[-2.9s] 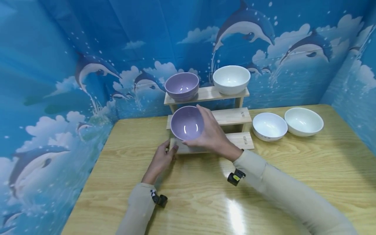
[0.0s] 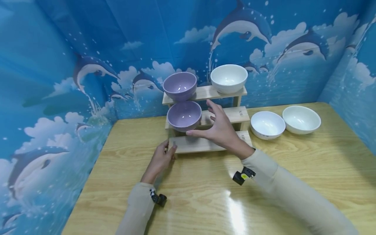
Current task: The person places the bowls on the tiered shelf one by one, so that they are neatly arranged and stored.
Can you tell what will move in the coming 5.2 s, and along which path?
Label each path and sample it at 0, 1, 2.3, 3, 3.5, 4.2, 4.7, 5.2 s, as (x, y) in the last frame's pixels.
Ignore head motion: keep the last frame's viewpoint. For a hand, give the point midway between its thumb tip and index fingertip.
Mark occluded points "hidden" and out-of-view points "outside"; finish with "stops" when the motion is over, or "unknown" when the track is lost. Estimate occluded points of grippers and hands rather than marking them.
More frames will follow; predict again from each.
right hand: (198, 115) (243, 110) (296, 108) (307, 114) (308, 118) (304, 121) stops

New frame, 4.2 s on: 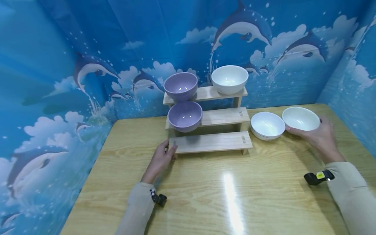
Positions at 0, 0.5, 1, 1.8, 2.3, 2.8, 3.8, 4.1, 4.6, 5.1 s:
large white bowl: (301, 120) (301, 120) (301, 120) (308, 120) (309, 116) (301, 113) (280, 112) (272, 112) (261, 113) (253, 113)
right hand: (304, 122) (301, 122) (302, 121) (308, 121) (308, 117) (301, 114) (283, 114) (275, 113) (264, 114) (256, 114)

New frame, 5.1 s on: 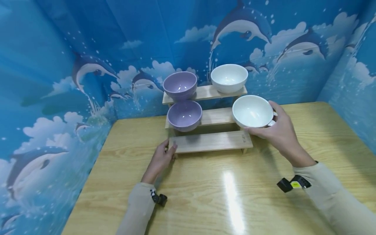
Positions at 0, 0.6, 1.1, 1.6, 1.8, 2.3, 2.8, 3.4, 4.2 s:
large white bowl: (253, 112) (246, 111) (241, 111) (238, 110) stops
right hand: (255, 113) (249, 112) (244, 111) (243, 109) (241, 109) (240, 108) (244, 109) (262, 109) (279, 118)

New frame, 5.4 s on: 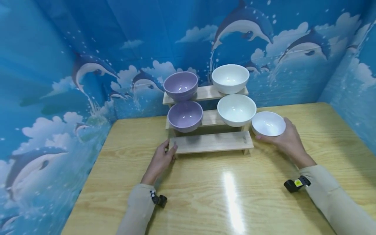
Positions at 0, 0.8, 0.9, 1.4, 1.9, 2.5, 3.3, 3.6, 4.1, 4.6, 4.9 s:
small white patterned bowl: (269, 125) (268, 125) (269, 125) (270, 125) (276, 126) (275, 132) (260, 139) (256, 140) (247, 142) (236, 143) (230, 143)
right hand: (267, 127) (268, 126) (268, 125) (272, 127) (277, 127) (278, 134) (264, 140) (261, 141) (251, 143) (239, 144) (233, 143)

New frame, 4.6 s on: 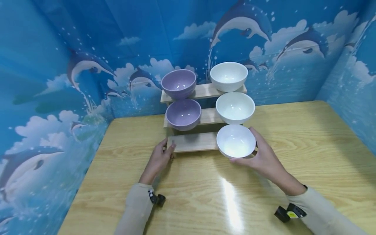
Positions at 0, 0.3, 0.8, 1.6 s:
small white patterned bowl: (236, 142) (231, 141) (225, 141) (218, 139)
right hand: (237, 142) (232, 141) (226, 141) (220, 141)

